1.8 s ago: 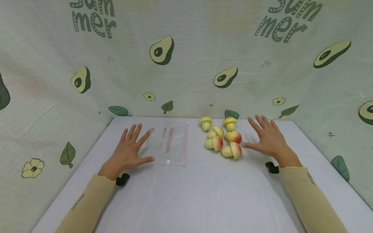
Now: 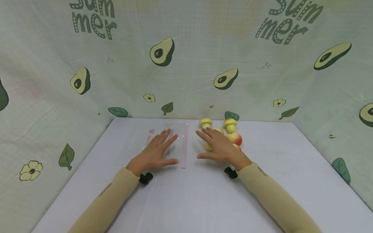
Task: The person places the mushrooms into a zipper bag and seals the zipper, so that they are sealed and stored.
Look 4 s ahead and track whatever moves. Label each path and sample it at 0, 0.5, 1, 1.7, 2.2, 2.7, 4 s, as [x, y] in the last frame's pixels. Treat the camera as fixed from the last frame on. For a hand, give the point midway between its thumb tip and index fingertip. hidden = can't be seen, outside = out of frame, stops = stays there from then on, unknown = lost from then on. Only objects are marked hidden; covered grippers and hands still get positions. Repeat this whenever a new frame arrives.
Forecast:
right hand: [198, 145] [192, 144] [189, 144] [187, 146] [185, 147] stops

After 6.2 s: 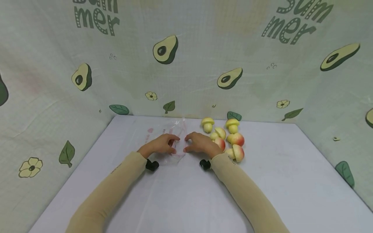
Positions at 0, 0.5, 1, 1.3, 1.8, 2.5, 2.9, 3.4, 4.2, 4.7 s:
left hand: [178, 147] [178, 144] [176, 141] [176, 138] [177, 141] [175, 134] [175, 134] [177, 137] stops

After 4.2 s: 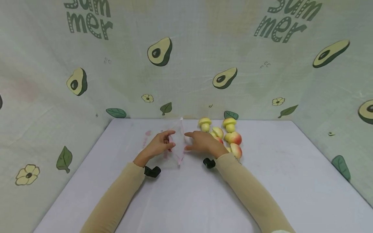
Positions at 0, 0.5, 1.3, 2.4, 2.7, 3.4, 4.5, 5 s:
red-capped toy mushroom: [216, 143] [216, 143] [216, 143] [214, 146] [213, 145] [212, 146] [207, 144] [198, 142]
right hand: [185, 143] [200, 134] [212, 142] [215, 147] [214, 146] [214, 147] [208, 144] [199, 142]

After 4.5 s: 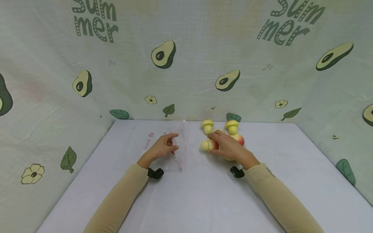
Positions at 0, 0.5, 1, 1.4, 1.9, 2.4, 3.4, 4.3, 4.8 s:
red-capped toy mushroom: [210, 146] [202, 143] [192, 139] [187, 138] [185, 140] [185, 138] [182, 138] [179, 139] [179, 139]
right hand: [211, 146] [202, 144] [191, 140] [187, 138] [185, 140] stops

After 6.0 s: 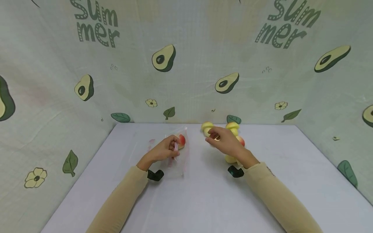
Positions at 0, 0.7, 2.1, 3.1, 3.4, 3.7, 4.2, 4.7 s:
right hand: [208, 138] [225, 145] [236, 155] [237, 158] [237, 158] [235, 157] [233, 156] [231, 156]

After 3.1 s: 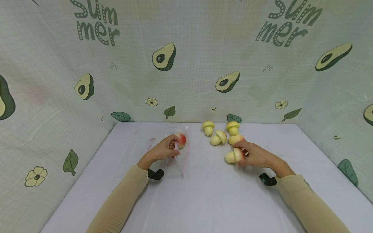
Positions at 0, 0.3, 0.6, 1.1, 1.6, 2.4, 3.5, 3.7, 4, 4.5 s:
red-capped toy mushroom: [235, 156] [235, 156] [234, 156] [231, 154] [229, 154] [223, 151] [202, 145] [200, 142] [196, 140] [194, 139]
right hand: [238, 157] [237, 157] [236, 156] [234, 155] [231, 155] [225, 152] [204, 144] [201, 142] [197, 139] [195, 138]

